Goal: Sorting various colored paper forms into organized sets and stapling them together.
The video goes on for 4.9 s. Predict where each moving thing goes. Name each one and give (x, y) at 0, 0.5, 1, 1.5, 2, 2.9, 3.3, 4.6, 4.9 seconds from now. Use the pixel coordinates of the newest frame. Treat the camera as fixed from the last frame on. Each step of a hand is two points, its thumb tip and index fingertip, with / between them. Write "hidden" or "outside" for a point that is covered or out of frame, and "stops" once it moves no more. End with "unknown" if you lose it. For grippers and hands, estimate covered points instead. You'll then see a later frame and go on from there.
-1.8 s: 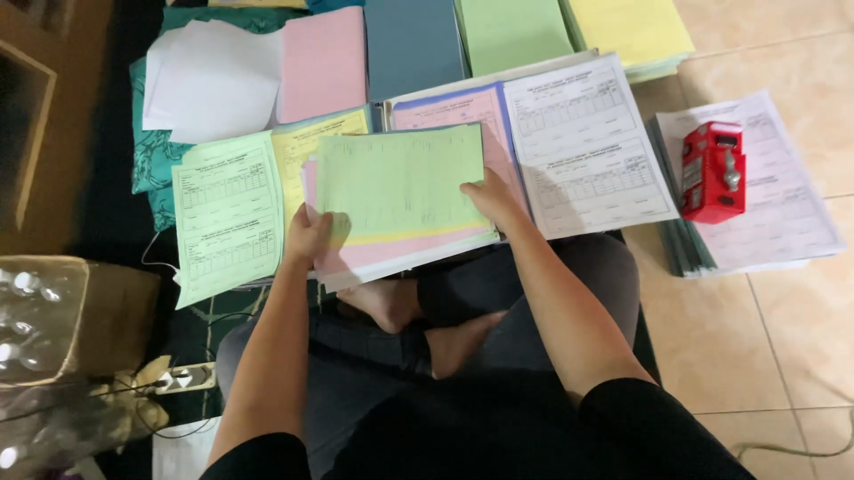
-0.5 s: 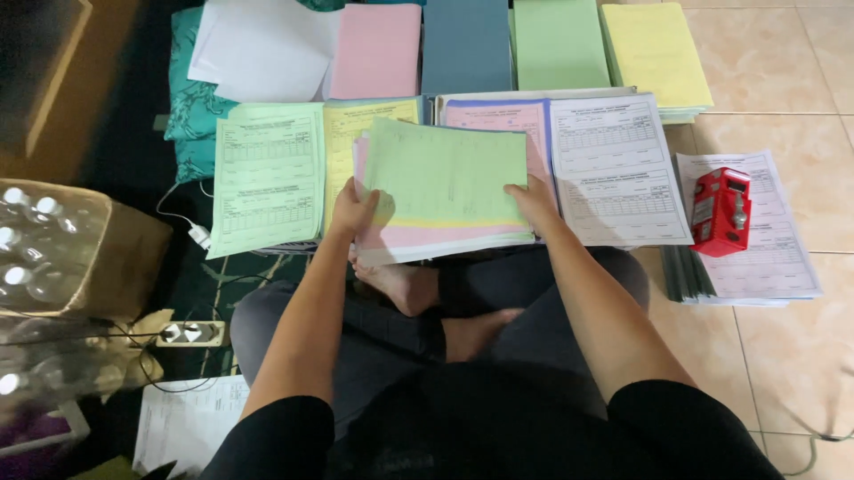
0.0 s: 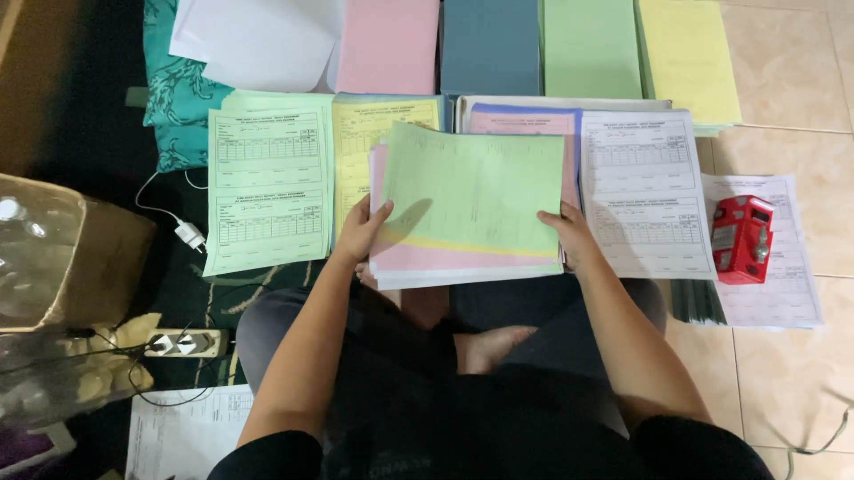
stack of multicolored paper forms: (467, 204) (466, 204) (465, 211) (466, 219) (465, 219) (472, 219) (541, 162) (498, 164) (525, 191)
left hand: (392, 200)/(385, 193) (387, 206)/(380, 197) (390, 214)/(385, 201) (390, 218)/(386, 209) (392, 216)/(388, 206) (402, 208)/(386, 193) (419, 201)/(400, 156) (453, 189)/(466, 158) (415, 216)/(402, 178)
right hand: (538, 211)/(543, 205) (539, 210)/(545, 206) (536, 213)/(542, 205) (540, 218)/(542, 210) (543, 222)/(546, 212) (532, 225)/(547, 213) (595, 230)/(609, 202) (537, 204)/(540, 185) (587, 244)/(601, 218)

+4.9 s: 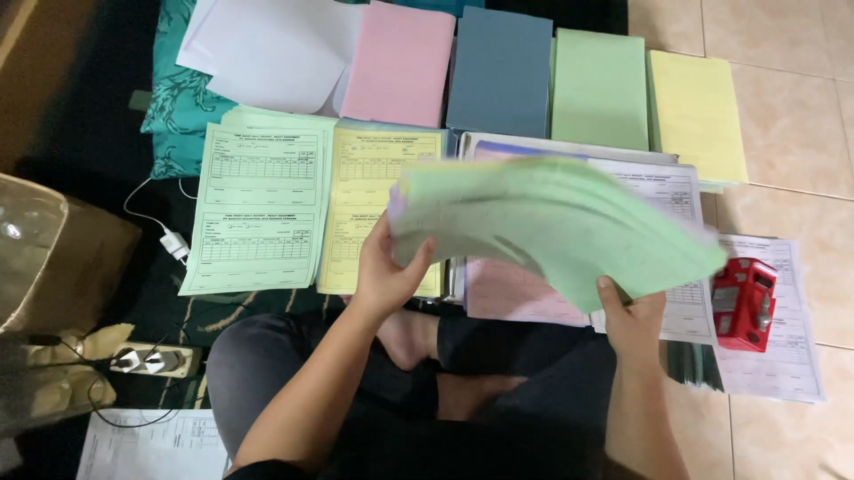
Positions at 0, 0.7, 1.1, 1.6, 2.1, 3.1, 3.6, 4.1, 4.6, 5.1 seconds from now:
stack of multicolored paper forms: (547, 224) (538, 181) (528, 213) (563, 178) (517, 200) (531, 193) (539, 215) (557, 189) (509, 194) (540, 243)
left hand: (430, 244)/(418, 203) (440, 210)/(455, 174) (446, 211)/(409, 172) (440, 220)/(439, 196) (440, 222)/(437, 193) (460, 218)/(473, 193) (452, 224)/(421, 196) (439, 238)/(434, 204) (463, 223)/(469, 198) (462, 237)/(423, 204)
right hand: (606, 282)/(624, 256) (577, 245)/(587, 225) (591, 244)/(619, 225) (606, 251)/(617, 230) (549, 240)/(565, 228) (565, 238)/(567, 227) (594, 248)/(615, 235) (600, 265)/(613, 244) (549, 240)/(551, 220) (606, 260)/(619, 244)

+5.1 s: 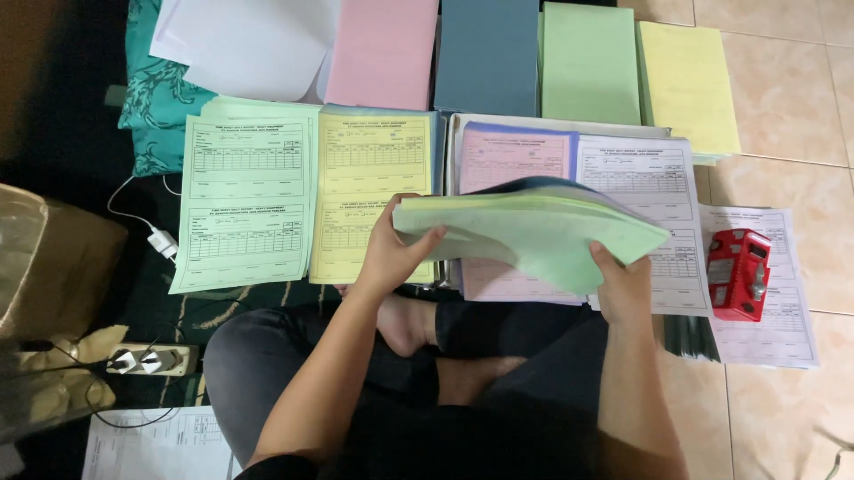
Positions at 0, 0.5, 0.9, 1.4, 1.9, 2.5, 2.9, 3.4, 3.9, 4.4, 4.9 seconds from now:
stack of multicolored paper forms: (527, 229) (551, 171) (512, 196) (527, 207) (495, 199) (524, 211) (547, 178) (516, 185) (510, 222) (514, 228) (529, 187)
left hand: (449, 226)/(409, 196) (442, 227)/(442, 210) (434, 213)/(408, 184) (429, 233)/(408, 199) (450, 224)/(464, 204) (438, 218)/(406, 192) (441, 221)/(447, 201) (442, 214)/(432, 188) (423, 234)/(404, 178) (424, 222)/(411, 177) (436, 219)/(439, 202)
right hand: (594, 244)/(606, 227) (591, 240)/(600, 221) (568, 226)/(583, 218) (589, 256)/(601, 239) (540, 239)/(538, 217) (584, 233)/(609, 219) (593, 240)/(597, 220) (558, 222)/(576, 211) (606, 243)/(638, 215) (602, 242)/(615, 218) (578, 233)/(582, 230)

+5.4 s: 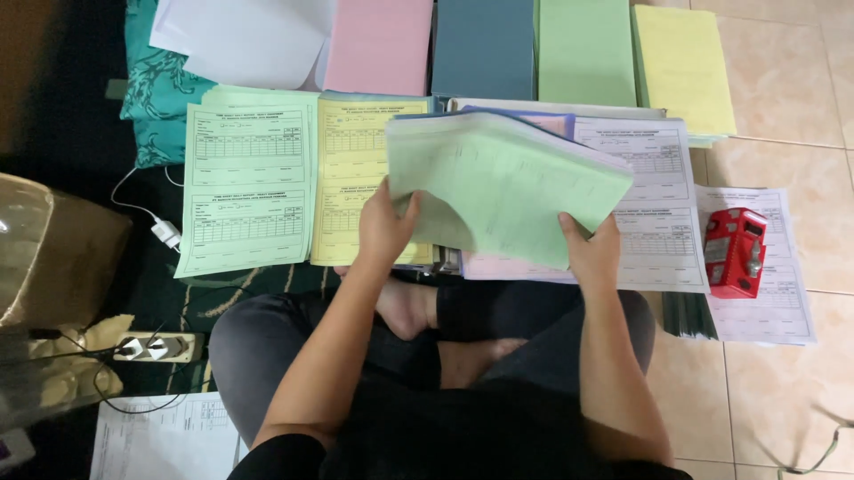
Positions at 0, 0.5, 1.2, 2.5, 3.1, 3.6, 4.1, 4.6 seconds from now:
stack of multicolored paper forms: (504, 184) (513, 210) (529, 182) (562, 170) (574, 124) (555, 170) (545, 167) (574, 118)
left hand: (423, 196)/(404, 176) (426, 213)/(412, 180) (434, 207)/(419, 178) (492, 196)/(472, 157) (495, 198)/(485, 160) (503, 212)/(513, 170) (494, 172)/(463, 128) (477, 186)/(465, 141)
right hand: (566, 218)/(582, 212) (591, 233)/(602, 210) (593, 231)/(628, 198) (579, 207)/(587, 197) (588, 215)/(594, 190) (546, 216)/(560, 199) (579, 193)/(592, 176) (574, 201)/(587, 180)

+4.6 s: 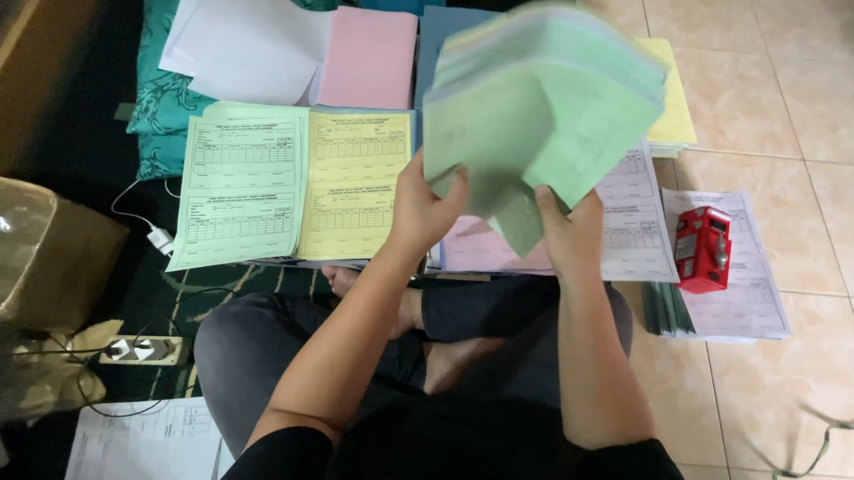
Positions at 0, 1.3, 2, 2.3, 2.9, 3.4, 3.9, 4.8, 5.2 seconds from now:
stack of multicolored paper forms: (540, 120) (512, 148) (534, 144) (551, 134) (411, 231) (439, 261) (477, 225) (590, 324) (801, 370)
left hand: (459, 178)/(448, 141) (470, 187)/(474, 153) (495, 193)/(500, 162) (498, 160)/(464, 119) (352, 241)/(358, 227) (372, 296)/(382, 277) (406, 212)/(369, 186) (530, 252)/(539, 236) (713, 258)/(719, 265)
right hand: (547, 195)/(558, 178) (518, 189)/(531, 167) (516, 196)/(538, 179) (558, 187)/(589, 164) (451, 300)/(430, 261) (528, 240)/(542, 213) (545, 248)/(560, 229) (646, 399)/(643, 395) (769, 477)/(768, 469)

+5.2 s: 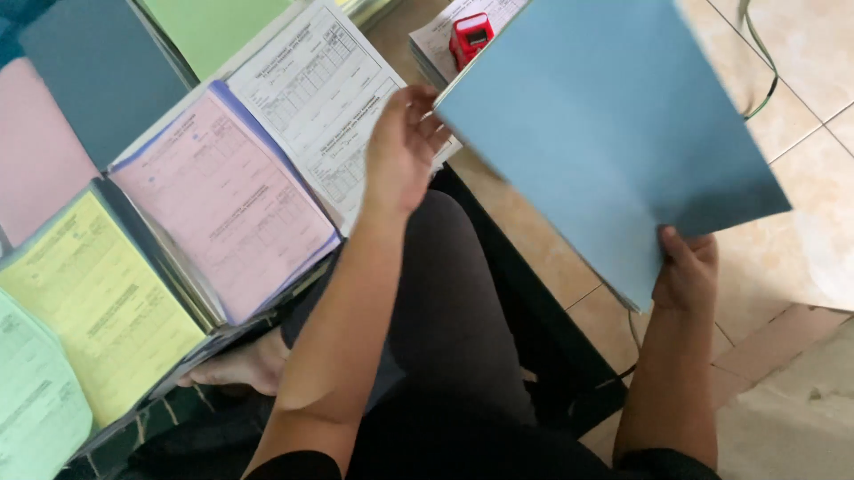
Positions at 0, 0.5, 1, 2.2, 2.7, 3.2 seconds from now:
stack of multicolored paper forms: (617, 127) (646, 119) (605, 91) (537, 97) (521, 95) (549, 112)
red toy truck: (471, 40) (471, 40) (471, 114) (522, 100) (496, 105) (490, 120)
left hand: (416, 103)/(435, 99) (541, 150)/(500, 105) (515, 132)/(459, 101) (563, 152)/(530, 113) (540, 143)/(502, 108) (526, 146)/(487, 112)
right hand: (675, 236)/(674, 225) (655, 201)/(654, 191) (622, 147)/(621, 137) (556, 133)/(556, 125) (521, 162)/(519, 147) (518, 172)/(521, 155)

